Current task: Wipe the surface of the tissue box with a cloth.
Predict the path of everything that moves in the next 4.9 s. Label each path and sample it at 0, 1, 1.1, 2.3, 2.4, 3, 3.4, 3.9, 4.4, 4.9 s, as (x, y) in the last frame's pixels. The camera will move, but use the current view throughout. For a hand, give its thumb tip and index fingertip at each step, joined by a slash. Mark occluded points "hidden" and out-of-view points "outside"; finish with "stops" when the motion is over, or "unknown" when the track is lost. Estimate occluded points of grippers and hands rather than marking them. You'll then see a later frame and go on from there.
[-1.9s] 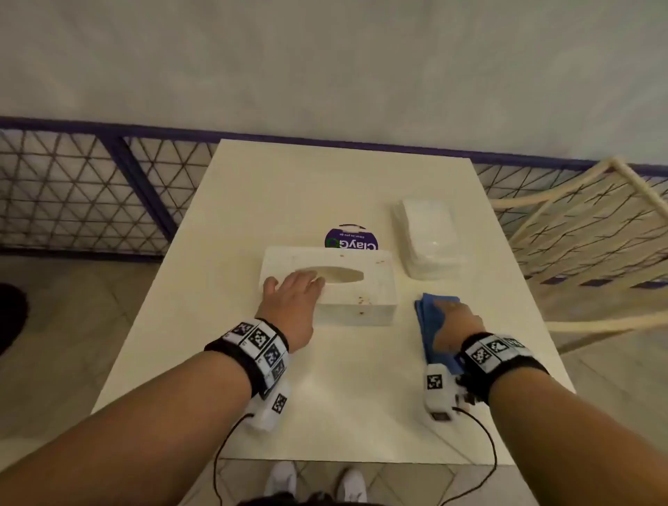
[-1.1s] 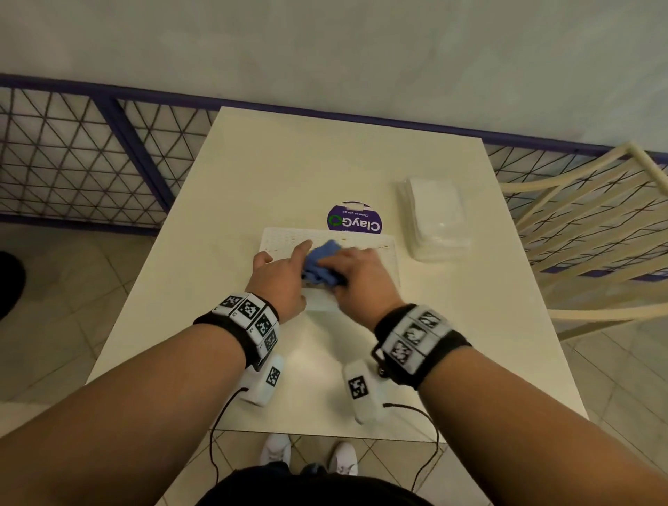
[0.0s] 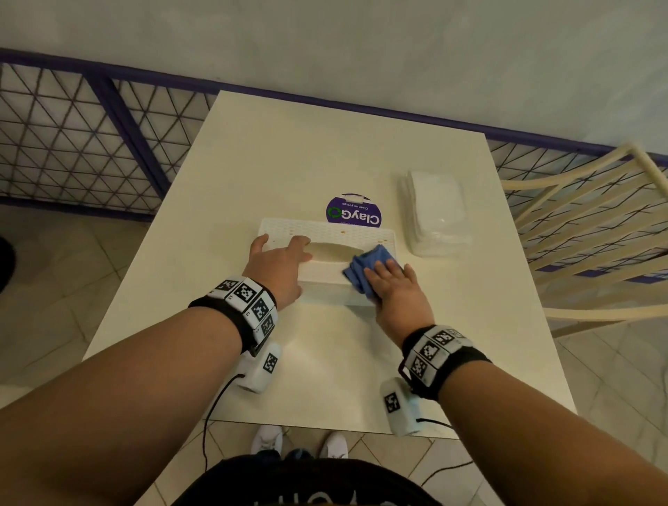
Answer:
white tissue box cover: (327, 258) (303, 252) (303, 252) (326, 263) (326, 263) (309, 254) (317, 255) (338, 264) (325, 271) (319, 274)
blue cloth: (366, 270) (353, 269) (358, 266) (428, 262) (415, 258) (337, 255) (351, 283) (358, 323) (347, 293) (348, 279)
left hand: (298, 286)/(308, 240) (330, 291)/(337, 263) (326, 283)/(336, 263) (296, 277)/(333, 265) (297, 277)/(330, 257) (333, 309)/(334, 270) (332, 312)/(326, 264) (305, 320)/(314, 253) (327, 329)/(286, 253) (328, 335)/(288, 256)
right hand: (376, 292)/(366, 263) (355, 286)/(348, 261) (357, 268)/(352, 242) (439, 249)/(431, 233) (430, 243)/(422, 224) (339, 261)/(334, 233) (349, 281)/(345, 253) (358, 325)/(343, 301) (350, 300)/(341, 274) (343, 287)/(348, 258)

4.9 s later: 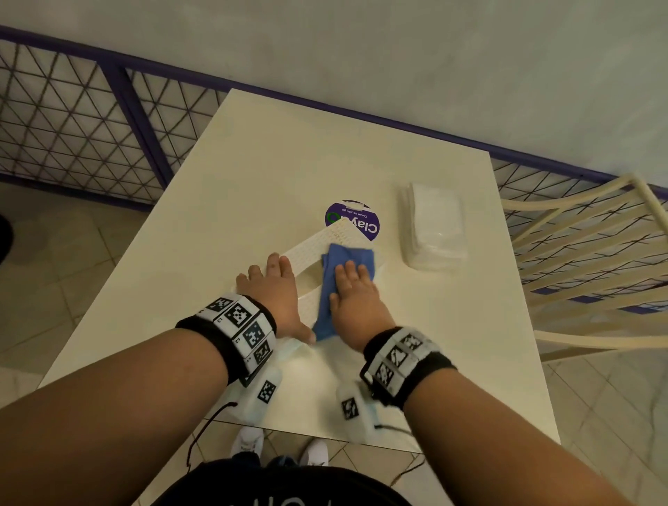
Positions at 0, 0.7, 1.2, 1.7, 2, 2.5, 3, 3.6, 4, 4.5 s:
white tissue box cover: (311, 278) (322, 274) (314, 285) (300, 282) (301, 279) (295, 279) (306, 276) (319, 277) stops
blue cloth: (340, 285) (299, 312) (382, 285) (341, 269) (340, 275) (318, 270) (294, 262) (284, 260) (364, 270) (369, 287)
left hand: (315, 339)/(282, 257) (293, 352)/(280, 255) (271, 348)/(285, 254) (304, 319)/(289, 244) (295, 319)/(286, 241) (288, 318)/(281, 241) (288, 318)/(269, 238) (283, 314)/(268, 236) (293, 324)/(273, 236) (297, 321)/(278, 241)
right hand: (335, 292)/(342, 264) (296, 328)/(293, 295) (393, 270)/(385, 259) (337, 281)/(344, 253) (346, 276)/(346, 251) (326, 280)/(324, 248) (291, 289)/(300, 247) (276, 286)/(277, 251) (359, 273)/(372, 252) (365, 294)/(381, 271)

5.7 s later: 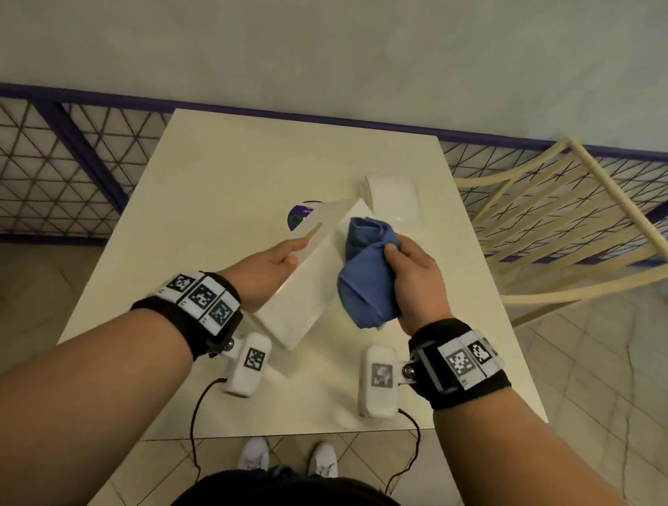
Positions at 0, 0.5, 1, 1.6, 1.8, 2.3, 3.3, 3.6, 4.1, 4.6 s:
white tissue box cover: (316, 269) (309, 274) (301, 268) (295, 258) (246, 235) (283, 238) (277, 229) (256, 224) (287, 225) (298, 236)
blue cloth: (367, 272) (344, 228) (340, 224) (350, 265) (323, 252) (336, 233) (332, 230) (279, 222) (307, 225) (334, 229)
flat white tissue box base: hidden hidden hidden hidden hidden hidden (281, 270) (276, 268) (267, 264) (286, 272)
left hand: (297, 256)/(308, 240) (295, 259)/(303, 239) (289, 257)/(297, 233) (287, 275)/(298, 229) (302, 283)/(303, 207) (278, 274)/(282, 213) (263, 279)/(238, 188) (276, 262)/(256, 165) (258, 266)/(249, 202) (255, 277)/(250, 207)
right hand: (385, 246)/(373, 233) (328, 236)/(342, 204) (327, 225)/(336, 186) (355, 229)/(368, 227) (330, 216)/(345, 214) (342, 192)/(345, 178) (296, 262)/(319, 176) (260, 265)/(276, 173) (279, 278)/(311, 193) (312, 272)/(334, 210)

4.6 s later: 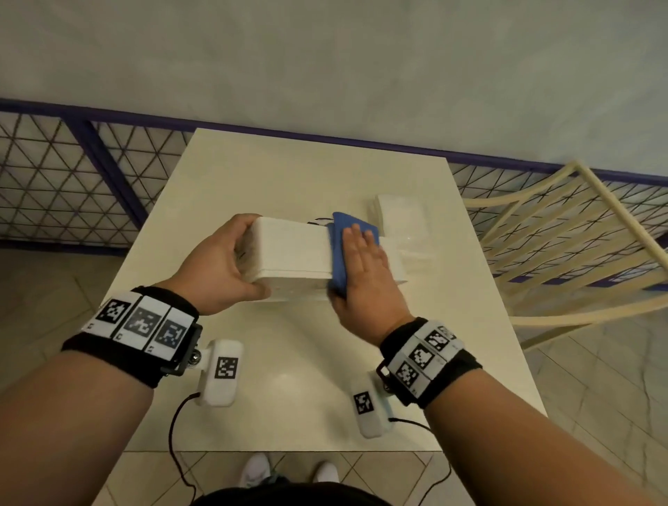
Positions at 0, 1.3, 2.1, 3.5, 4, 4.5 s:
white tissue box cover: (313, 254) (289, 266) (306, 253) (289, 266) (288, 280) (285, 278)
blue cloth: (348, 248) (401, 277) (370, 253) (349, 269) (395, 320) (404, 340)
flat white tissue box base: (301, 288) (287, 299) (299, 292) hidden hidden hidden
left hand: (272, 292)/(269, 225) (223, 321)/(224, 236) (279, 293)/(271, 230) (269, 303)/(257, 237) (273, 306)/(283, 253) (291, 320)/(322, 281)
right hand: (326, 289)/(348, 229) (372, 307)/(397, 231) (340, 288)/(369, 210) (353, 239)/(361, 220) (397, 298)/(401, 269) (400, 341)/(399, 303)

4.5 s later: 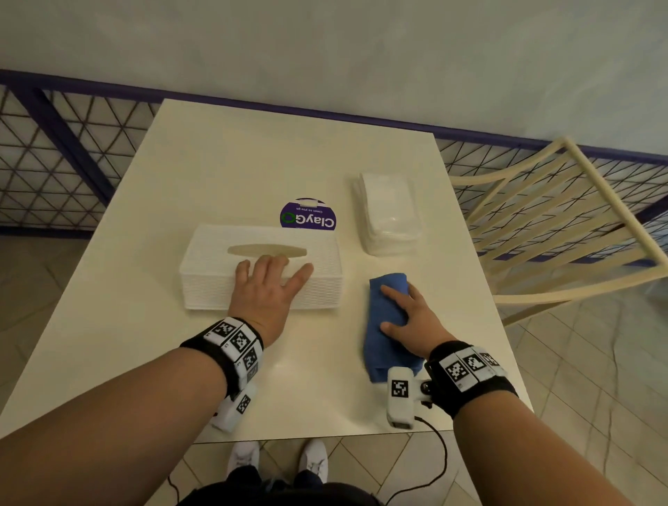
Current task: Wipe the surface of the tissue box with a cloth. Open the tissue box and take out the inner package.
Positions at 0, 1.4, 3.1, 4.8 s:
white tissue box cover: (263, 263) (249, 265) hidden (216, 183)
blue cloth: (387, 326) (369, 307) stops
left hand: (271, 307)/(303, 266) (267, 342)/(269, 312) unknown
right hand: (383, 325)/(383, 287) (262, 295)/(254, 208) unknown

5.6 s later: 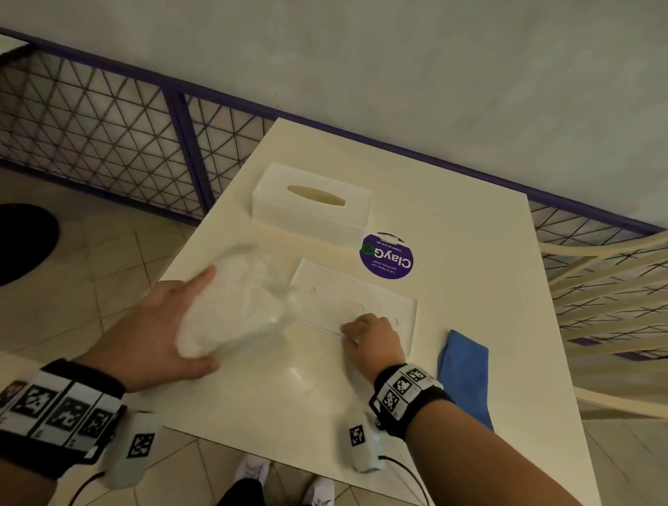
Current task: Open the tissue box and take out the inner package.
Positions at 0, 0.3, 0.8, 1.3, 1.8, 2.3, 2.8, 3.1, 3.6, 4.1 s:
flat white tissue box base: (353, 307) (385, 298) stops
stack of white tissues: (232, 306) (248, 341) (225, 344) (225, 345) (230, 342) (226, 344) (223, 340) (225, 340) (227, 340) (244, 336)
clear plastic tissue wrapper: (232, 306) (247, 341) (224, 343) (224, 345) (229, 342) (225, 344) (221, 340) stops
left hand: (221, 370)/(210, 267) (220, 384)/(248, 302) (266, 359)/(264, 305) (263, 362)/(250, 300) (257, 356)/(248, 301) (247, 356)/(238, 304) (250, 356)/(241, 306) (243, 352)/(234, 304) (244, 361)/(237, 310) (241, 357)/(231, 308)
right hand: (346, 336)/(340, 328) (385, 325)/(377, 320) (275, 340)/(258, 315) (267, 347)/(270, 329) (314, 325)/(312, 322) (297, 318)/(299, 320) (285, 309)/(275, 285) (309, 315)/(282, 314) (281, 315)/(282, 302) (283, 308)/(296, 310)

